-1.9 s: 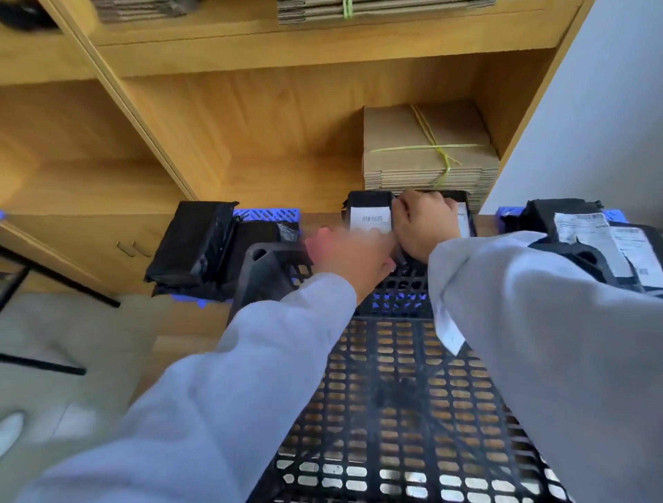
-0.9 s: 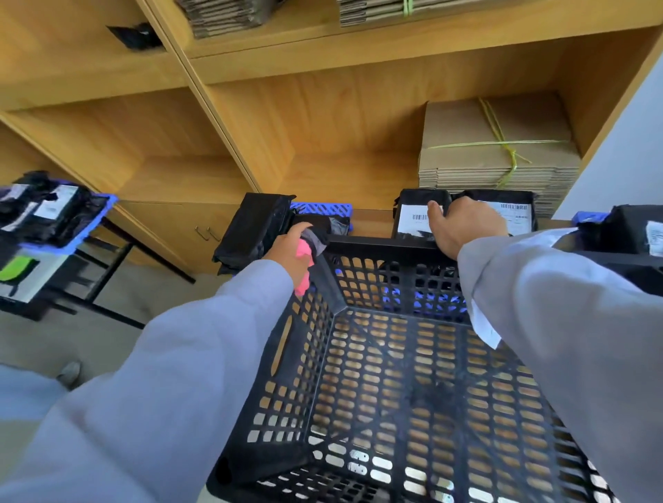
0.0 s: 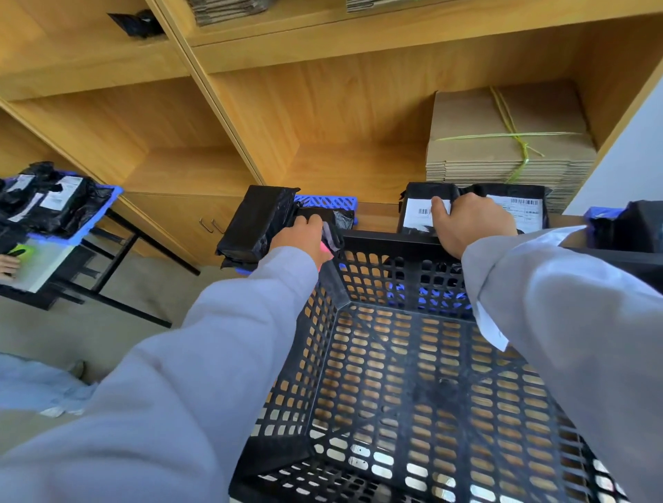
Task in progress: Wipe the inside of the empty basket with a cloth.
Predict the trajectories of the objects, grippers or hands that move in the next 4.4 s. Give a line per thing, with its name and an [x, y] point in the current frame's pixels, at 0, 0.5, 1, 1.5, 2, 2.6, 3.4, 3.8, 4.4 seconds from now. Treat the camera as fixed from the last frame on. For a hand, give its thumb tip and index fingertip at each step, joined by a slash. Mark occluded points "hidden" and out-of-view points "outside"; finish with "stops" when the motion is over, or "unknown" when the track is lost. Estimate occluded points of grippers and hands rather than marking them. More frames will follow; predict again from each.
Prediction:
black plastic basket: [435, 379] [434, 381] [434, 380] [435, 382] [435, 379] [431, 382] [442, 395] [446, 395] [442, 391]
pink and grey cloth: [323, 245] [303, 267] [299, 276] [308, 267] [326, 246] [303, 267] [251, 422] [260, 408] [299, 290]
left hand: [328, 252]/[313, 226] [306, 254]/[300, 235] [307, 265]/[291, 237] [306, 255]/[297, 240] [323, 250]/[315, 230] [308, 254]/[301, 239] [246, 419]/[241, 385] [267, 387]/[253, 373] [306, 283]/[283, 263]
right hand: [441, 196]/[460, 225] [444, 197]/[463, 228] [442, 197]/[461, 230] [443, 197]/[461, 228] [443, 197]/[462, 229] [397, 251]/[432, 237] [400, 259]/[432, 238] [406, 265]/[417, 234] [407, 262]/[415, 235]

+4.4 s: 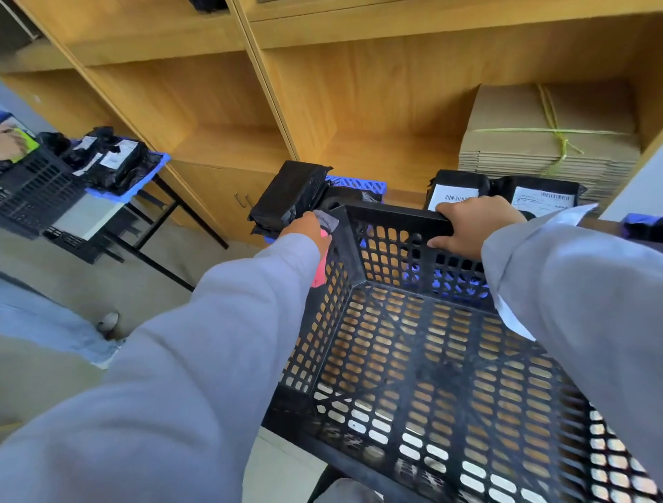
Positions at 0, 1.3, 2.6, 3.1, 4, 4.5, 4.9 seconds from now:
black plastic basket: [443, 358] [457, 370] [385, 393] [426, 376] [418, 378] [422, 375] [398, 402]
pink and grey cloth: [321, 251] [262, 366] [239, 393] [314, 444] [243, 391] [409, 483] [437, 489]
left hand: [328, 244]/[309, 225] [286, 355]/[282, 340] [280, 332]/[284, 292] [287, 310]/[289, 267] [285, 304]/[288, 269] [286, 304]/[287, 266] [282, 308]/[271, 268]
right hand: [426, 234]/[438, 211] [273, 361]/[285, 335] [232, 379]/[257, 409] [313, 423]/[334, 466] [248, 376]/[263, 408] [408, 468]/outside [442, 472]/outside

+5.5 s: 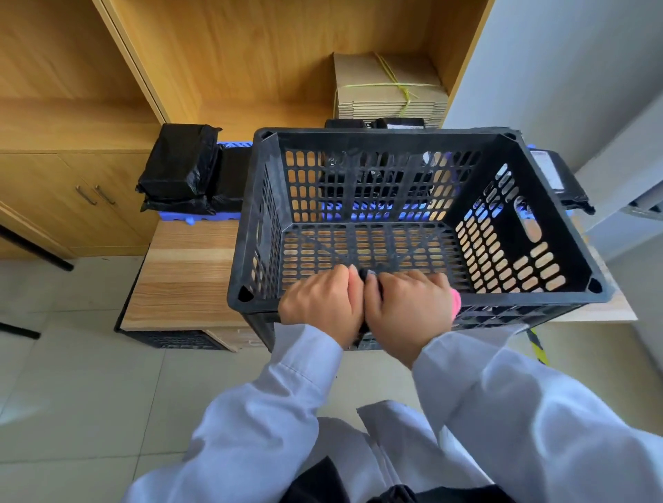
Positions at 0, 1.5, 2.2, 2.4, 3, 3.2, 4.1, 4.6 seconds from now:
black plastic basket: [399, 228] [445, 237] [435, 230] [421, 227] [397, 230] [406, 228] [396, 235] [400, 235]
pink and grey cloth: [440, 304] [558, 304] [586, 276] [566, 270] [562, 260] [557, 256] [546, 229] [545, 224]
left hand: [346, 269]/[341, 299] [569, 268]/[528, 278] [571, 245]/[571, 221] [548, 227]/[550, 212] [479, 151]/[478, 127] [474, 143]/[475, 141] [466, 145]/[474, 135] [468, 144]/[476, 133]
right hand: [373, 275]/[385, 306] [616, 302]/[596, 303] [616, 268]/[623, 241] [555, 271]/[576, 234] [567, 263]/[576, 256] [564, 255]/[576, 250] [540, 242]/[564, 213] [540, 236]/[564, 224]

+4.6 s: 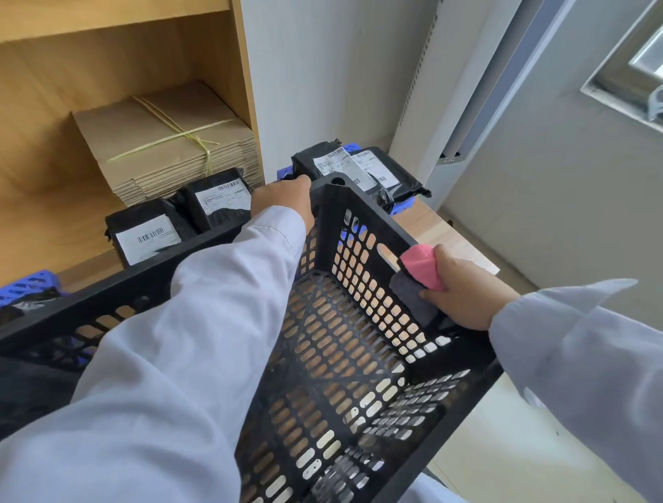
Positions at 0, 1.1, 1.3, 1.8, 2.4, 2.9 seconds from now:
black plastic basket: [280, 347] [285, 353] [292, 358] [286, 357] [275, 361] [283, 369]
pink and grey cloth: [418, 275] [337, 198] [343, 199] [324, 200] [250, 239] [239, 269]
left hand: [299, 205]/[301, 187] [303, 217]/[308, 184] [239, 245]/[214, 187] [160, 284]/[148, 281] [155, 285]/[145, 280] [139, 284]/[157, 242]
right hand: [420, 289]/[436, 269] [347, 205]/[356, 177] [349, 209]/[358, 174] [322, 200]/[313, 182] [240, 249]/[230, 226] [240, 274]/[218, 222]

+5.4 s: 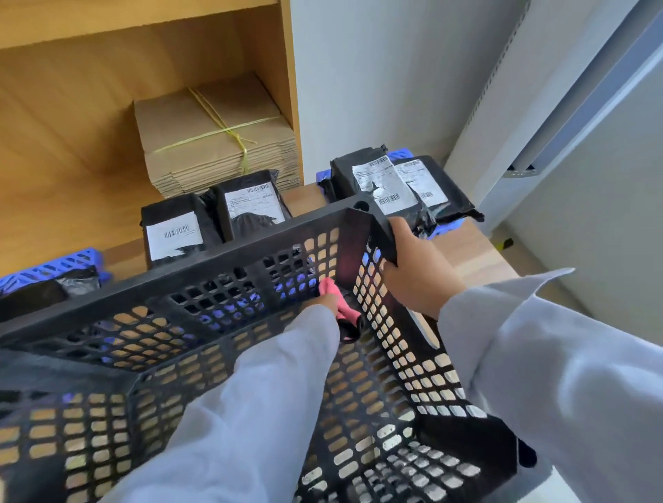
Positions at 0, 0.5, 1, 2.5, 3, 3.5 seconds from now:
black plastic basket: [269, 368] [278, 342] [279, 349] [288, 348] [287, 341] [282, 352]
pink and grey cloth: [340, 306] [346, 286] [352, 264] hidden hidden [358, 292]
right hand: [400, 262]/[388, 237] [387, 260]/[385, 234] [391, 253]/[390, 243] [376, 232]/[396, 268] [373, 234]/[384, 268] [391, 216]/[392, 258]

